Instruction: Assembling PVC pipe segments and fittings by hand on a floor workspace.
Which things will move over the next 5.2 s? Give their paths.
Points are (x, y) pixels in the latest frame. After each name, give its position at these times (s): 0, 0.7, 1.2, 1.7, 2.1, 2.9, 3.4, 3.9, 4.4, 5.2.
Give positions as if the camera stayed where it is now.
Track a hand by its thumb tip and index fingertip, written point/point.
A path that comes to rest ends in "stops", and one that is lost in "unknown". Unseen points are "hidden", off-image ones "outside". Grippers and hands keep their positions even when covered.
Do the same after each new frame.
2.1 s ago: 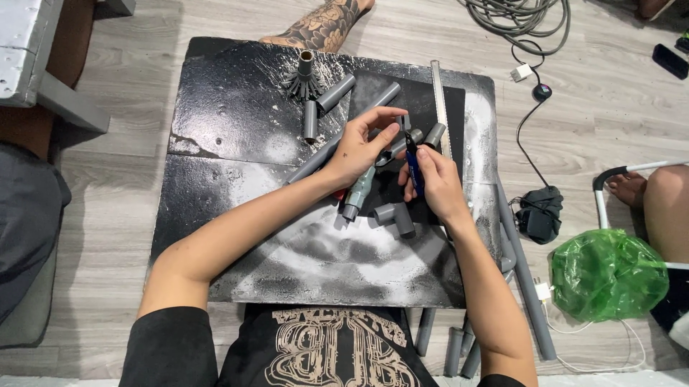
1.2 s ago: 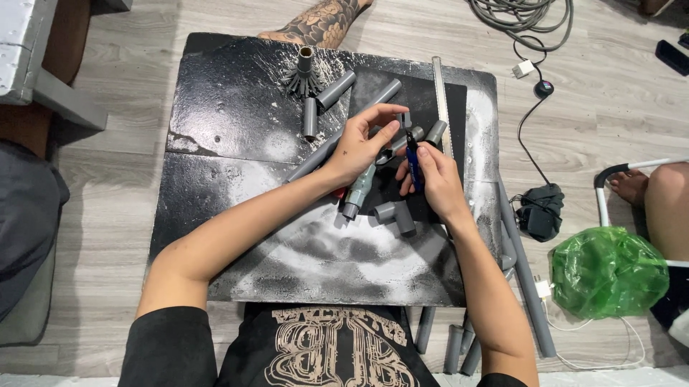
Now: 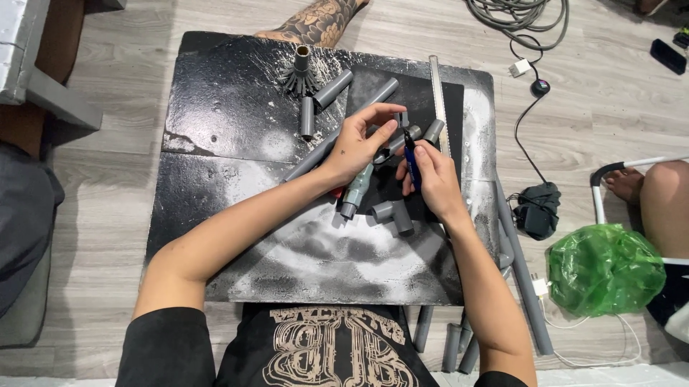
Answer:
blue-handled cutting pliers: (411, 160) (411, 160) (412, 160) (411, 158) (412, 151) (413, 145) (431, 141) (427, 146) (432, 141) (435, 145)
small grey PVC pipe piece: (403, 118) (402, 119) (403, 119) (401, 120) (397, 116) (394, 112) (394, 115) (392, 118) (398, 115) (393, 135)
left hand: (395, 123)/(402, 109) (396, 122)/(404, 108) (397, 124)/(404, 108) (397, 121)/(403, 101) (398, 121)/(401, 102) (389, 116)/(396, 97) (386, 114)/(392, 109) (388, 114)/(390, 115) (394, 115)/(396, 114) (397, 130)/(397, 129)
right hand: (420, 146)/(398, 154) (421, 145)/(398, 154) (421, 145)/(401, 158) (420, 146)/(400, 160) (419, 146)/(402, 154) (415, 147)/(402, 148) (431, 145)/(419, 131) (405, 151)/(425, 135) (411, 144)/(428, 129) (419, 143)/(426, 135)

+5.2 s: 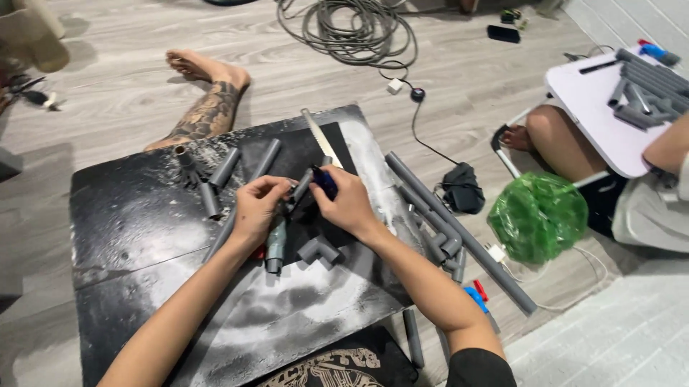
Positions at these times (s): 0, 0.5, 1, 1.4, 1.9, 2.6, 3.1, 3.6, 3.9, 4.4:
blue-handled cutting pliers: (325, 183) (324, 183) (320, 183) (324, 186) (332, 179) (322, 177) (321, 188) (313, 191) stops
small grey PVC pipe piece: (291, 188) (287, 184) (291, 184) (289, 184) (293, 186) (287, 176) (281, 174) (293, 179) stops
left hand: (293, 183)/(292, 182) (281, 183)/(285, 183) (285, 182)/(288, 184) (284, 183)/(287, 185) (287, 183)/(290, 186) (283, 177)/(286, 176) (280, 177)/(274, 167) (294, 183)/(289, 167) (295, 185)/(291, 170) (303, 193)/(296, 178)
right hand: (312, 187)/(314, 178) (312, 188)/(317, 174) (326, 183)/(326, 198) (335, 195)/(323, 200) (339, 189)/(322, 186) (319, 187)/(309, 165) (312, 186)/(312, 186) (302, 193)/(305, 176) (300, 193)/(304, 168) (304, 196)/(309, 179)

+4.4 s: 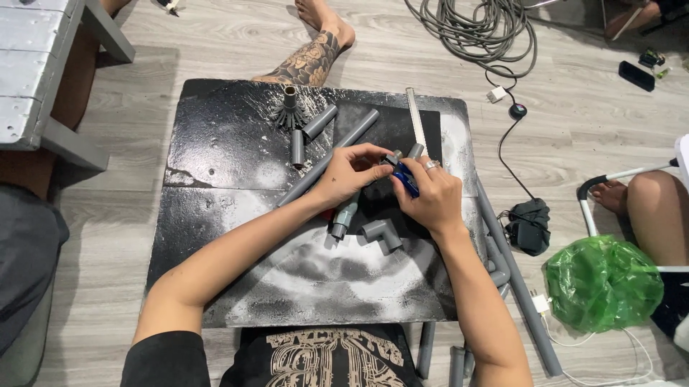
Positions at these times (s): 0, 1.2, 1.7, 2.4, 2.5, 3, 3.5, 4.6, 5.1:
blue-handled cutting pliers: (404, 175) (406, 175) (402, 169) (397, 163) (397, 162) (395, 162) (394, 163) (393, 164) (386, 179)
small grey PVC pipe piece: (391, 159) (391, 157) (398, 147) (407, 144) (407, 142) (406, 138) (404, 140) (403, 139) (395, 144)
left hand: (396, 171)/(393, 155) (392, 171)/(388, 147) (393, 169)/(394, 153) (394, 182)/(395, 138) (393, 180)/(396, 137) (389, 177)/(396, 138) (391, 179)/(395, 139) (393, 178)/(396, 138) (387, 160)/(389, 145)
right hand: (395, 175)/(405, 160) (394, 169)/(402, 154) (404, 161)/(405, 154) (408, 161)/(415, 138) (409, 161)/(416, 136) (412, 159)/(416, 137) (411, 161)/(414, 137) (410, 162)/(410, 142) (406, 164)/(403, 146)

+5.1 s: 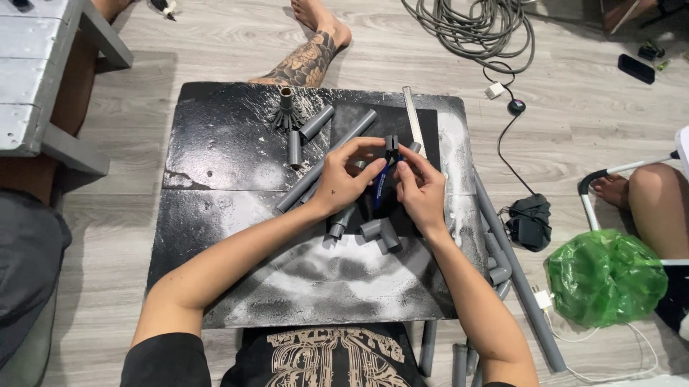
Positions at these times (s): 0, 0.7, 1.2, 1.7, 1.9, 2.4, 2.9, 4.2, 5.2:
small grey PVC pipe piece: (391, 143) (377, 154) (378, 151) (379, 151) (379, 151) (379, 150) (379, 149) (386, 156) (388, 158)
left hand: (383, 159)/(385, 144) (377, 154)/(370, 140) (378, 155)/(374, 139) (379, 157)/(376, 144) (381, 157)/(376, 144) (379, 155)/(376, 143) (379, 155)/(379, 141) (386, 165)/(384, 150) (387, 169)/(385, 152)
right hand: (403, 163)/(399, 145) (391, 171)/(384, 155) (388, 170)/(385, 151) (386, 170)/(390, 145) (386, 171)/(390, 147) (386, 169)/(386, 148) (372, 182)/(371, 168) (365, 186)/(369, 181) (376, 184)/(377, 193)

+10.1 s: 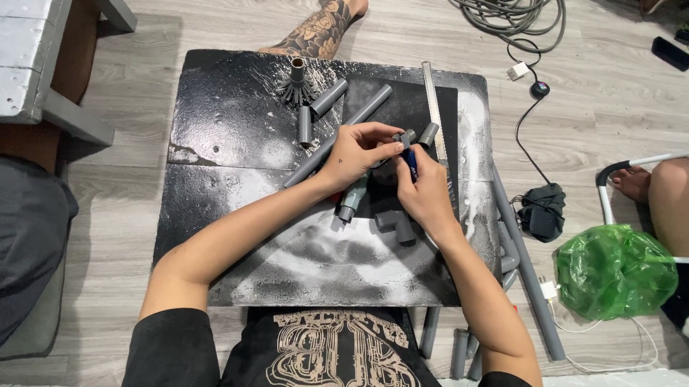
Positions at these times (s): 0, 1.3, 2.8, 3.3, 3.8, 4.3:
blue-handled cutting pliers: (410, 163) (413, 164) (407, 169) (402, 174) (440, 155) (435, 158)
small grey PVC pipe piece: (405, 139) (405, 140) (406, 140) (397, 135) (388, 124) (389, 125)
left hand: (406, 150)/(404, 131) (405, 155)/(403, 138) (407, 155)/(405, 137) (402, 139)/(401, 126) (392, 126)/(395, 108) (388, 126)/(397, 112)
right hand: (400, 159)/(393, 165) (394, 158)/(395, 177) (386, 167)/(390, 173) (384, 178)/(389, 179) (418, 158)/(452, 126) (417, 151)/(442, 126)

